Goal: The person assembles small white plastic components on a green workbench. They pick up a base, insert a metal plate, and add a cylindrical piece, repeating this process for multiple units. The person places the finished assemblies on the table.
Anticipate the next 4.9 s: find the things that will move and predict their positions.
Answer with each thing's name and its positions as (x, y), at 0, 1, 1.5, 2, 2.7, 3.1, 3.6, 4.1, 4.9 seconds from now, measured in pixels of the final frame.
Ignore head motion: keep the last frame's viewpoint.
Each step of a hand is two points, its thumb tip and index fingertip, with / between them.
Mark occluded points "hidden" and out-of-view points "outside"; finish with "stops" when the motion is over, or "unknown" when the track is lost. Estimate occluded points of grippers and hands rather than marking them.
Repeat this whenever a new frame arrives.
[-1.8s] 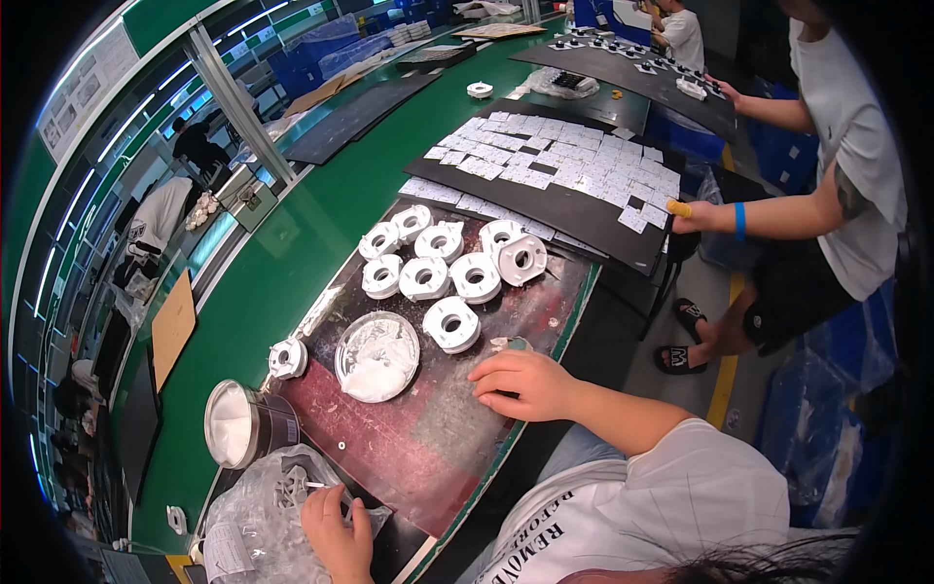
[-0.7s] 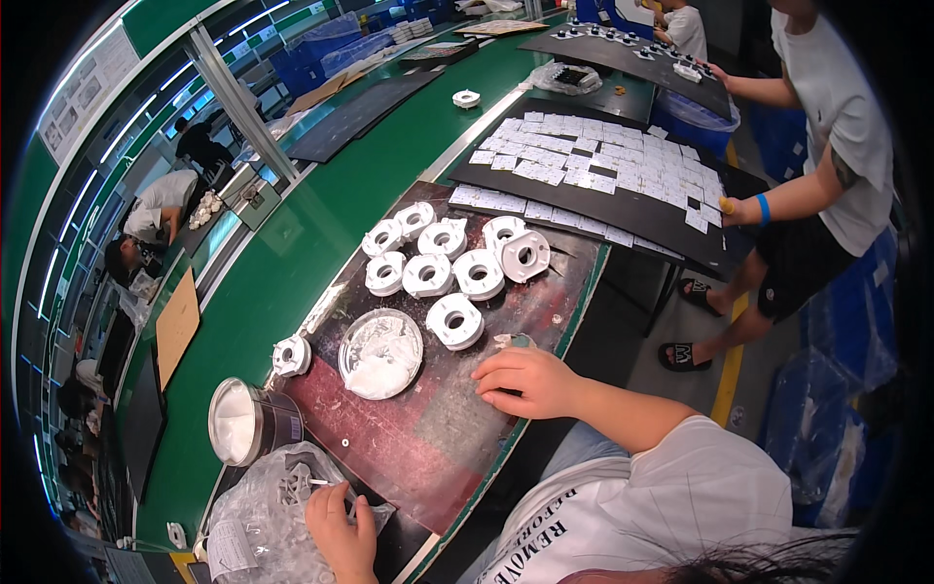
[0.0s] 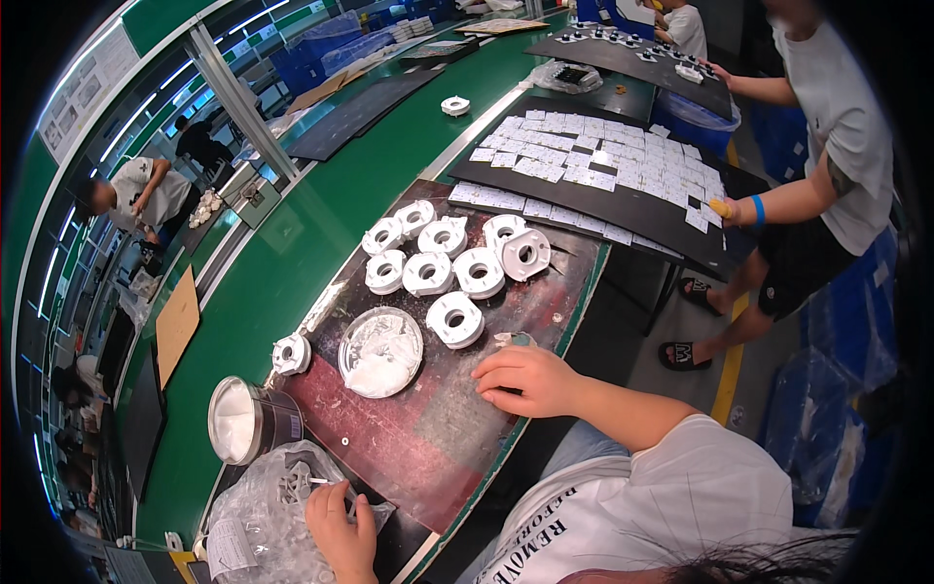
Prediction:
white plastic round base: (455, 107) (455, 107) (455, 107) (455, 107) (455, 107) (455, 107) (375, 171) (375, 184) (422, 190)

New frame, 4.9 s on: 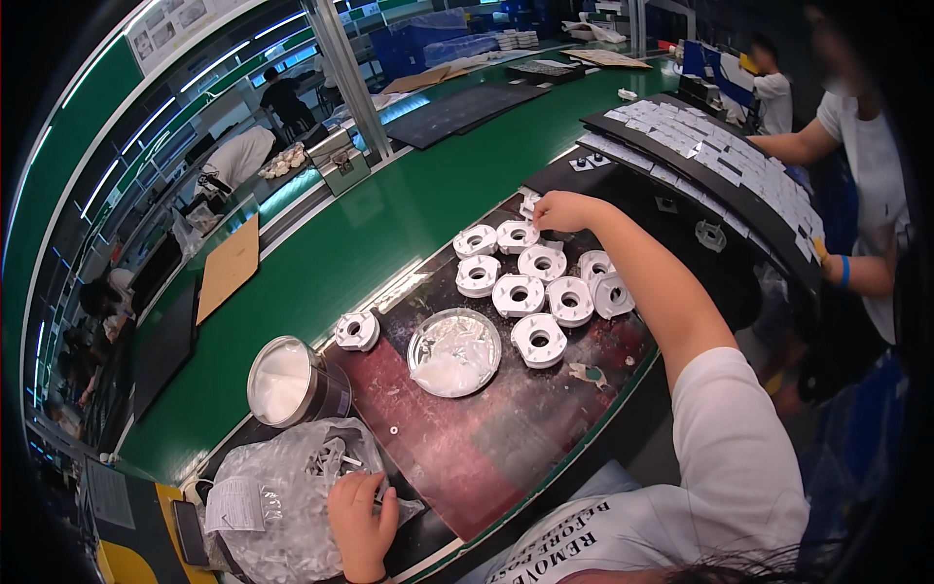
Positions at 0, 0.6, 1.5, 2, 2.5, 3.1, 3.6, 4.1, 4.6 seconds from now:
white plastic round base: (531, 204) (500, 208) (509, 224) stops
left hand: (392, 494)/(381, 478) (401, 489)/(390, 475) (404, 488)/(395, 473) (391, 492)/(384, 478) (384, 492)/(376, 478) (379, 498)/(371, 482) (373, 504)/(365, 489) (375, 509)/(367, 495) (376, 513)/(367, 498)
right hand: (538, 226)/(539, 226) (501, 223)/(508, 217) (510, 239)/(515, 227) (643, 399)/(630, 388) (633, 437)/(619, 429) (627, 451)/(614, 442) (553, 475)/(534, 464) (555, 470)/(536, 457) (651, 404)/(638, 410)

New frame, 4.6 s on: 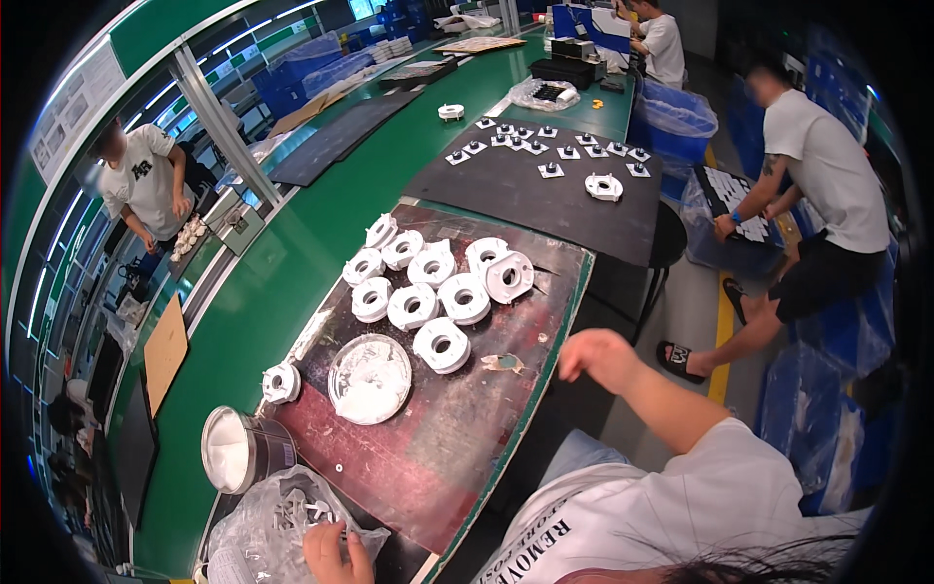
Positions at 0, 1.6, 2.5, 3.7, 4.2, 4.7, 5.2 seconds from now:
large black board: (543, 182) (534, 202) stops
right hand: (576, 353)/(566, 363) (633, 273)/(628, 275) (637, 276)/(631, 274) (624, 337)/(612, 365) (618, 355)/(605, 381) (622, 376)/(603, 397) (423, 258)/(416, 251)

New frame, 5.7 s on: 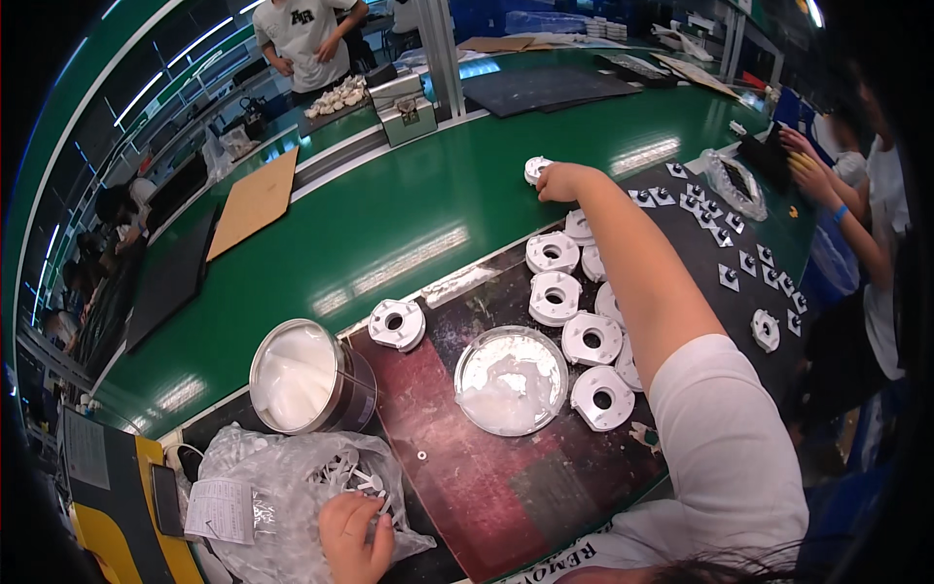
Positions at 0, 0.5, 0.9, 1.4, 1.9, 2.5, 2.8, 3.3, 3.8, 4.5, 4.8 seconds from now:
white plastic round base: (539, 171) (550, 265) (500, 505) (489, 506) (484, 508) (479, 505) stops
left hand: (385, 520)/(379, 505) (401, 526)/(395, 514) (430, 534)/(423, 516) (465, 547)/(433, 496) (498, 531)/(462, 472) (490, 530)/(452, 468) stops
right hand: (541, 199)/(539, 193) (561, 281)/(578, 251) (518, 503)/(523, 487) (544, 499)/(539, 493) (606, 510)/(603, 501) (663, 473)/(663, 466) (675, 460)/(674, 454) (666, 467)/(665, 459) (660, 472)/(660, 465) stops

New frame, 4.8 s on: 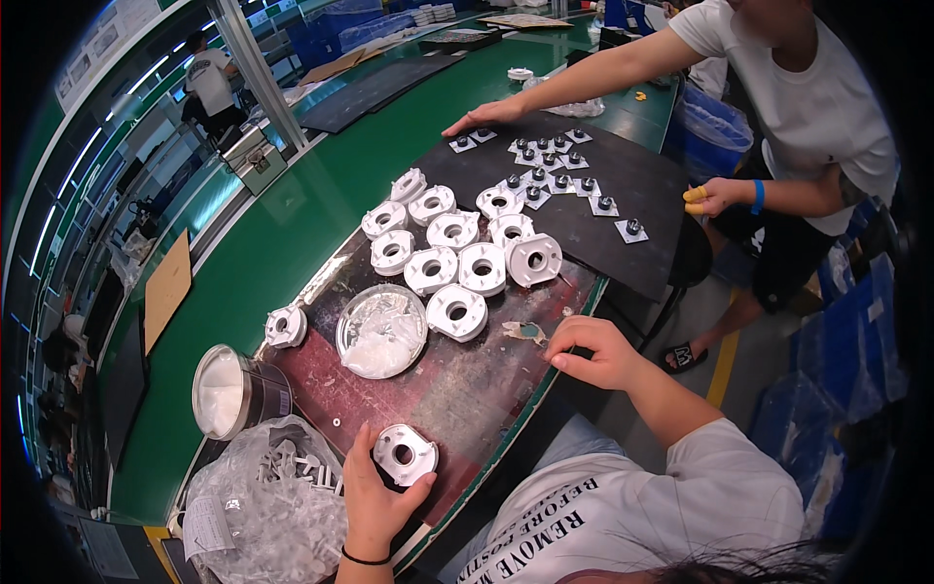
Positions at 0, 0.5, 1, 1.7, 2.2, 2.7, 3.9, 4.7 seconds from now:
white plastic round base: (499, 203) (499, 203) (499, 203) (499, 203) (499, 203) (499, 203) (488, 201) (573, 156)
right hand: (556, 363)/(553, 358) (555, 364)/(552, 359) (552, 364)/(550, 359) (553, 366)/(550, 360) (561, 345)/(558, 340) (560, 343)/(557, 336) (493, 211)/(503, 201) (570, 142)/(572, 147)

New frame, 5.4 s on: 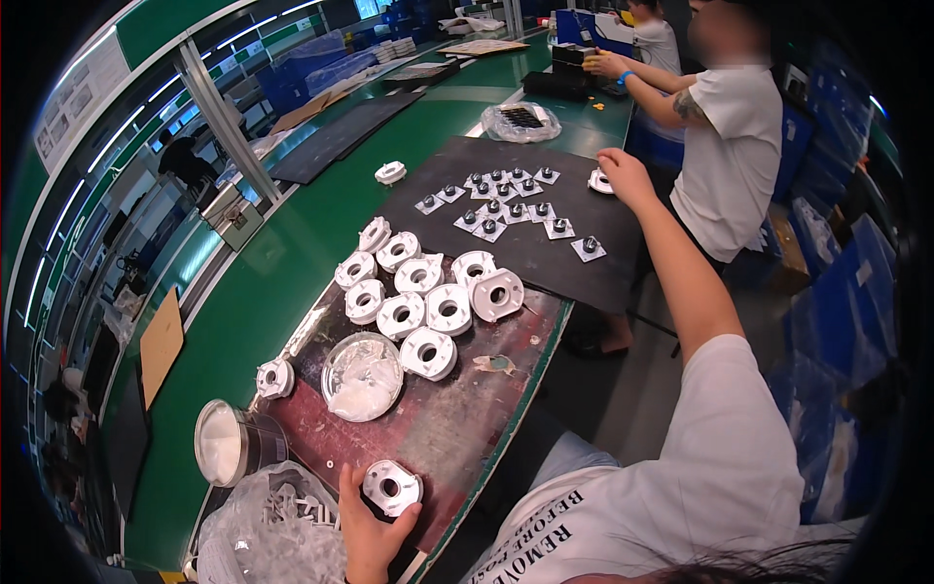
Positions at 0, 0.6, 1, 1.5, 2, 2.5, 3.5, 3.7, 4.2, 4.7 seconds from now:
white plastic round base: (390, 172) (390, 172) (390, 172) (330, 208) (307, 329) (330, 313) stops
small white cylindrical piece: hidden hidden hidden hidden hidden hidden (312, 488) (323, 483) (333, 494) hidden
left hand: (413, 510)/(342, 464) (423, 506)/(351, 464) (428, 505)/(363, 464) (438, 509)/(376, 465) (433, 505)/(370, 462) (378, 500)/(343, 478) (317, 497)/(305, 486) (330, 493)/(312, 479) (340, 502)/(326, 496) (315, 509)/(306, 499)
right hand: (601, 158)/(598, 156) (424, 248)/(414, 244) (399, 201)/(389, 202) (376, 202)/(375, 215) (333, 307)/(329, 292) (360, 375)/(346, 365) (441, 453)/(423, 438) (435, 464)/(421, 457) (425, 459)/(415, 448) (594, 266)/(599, 247)

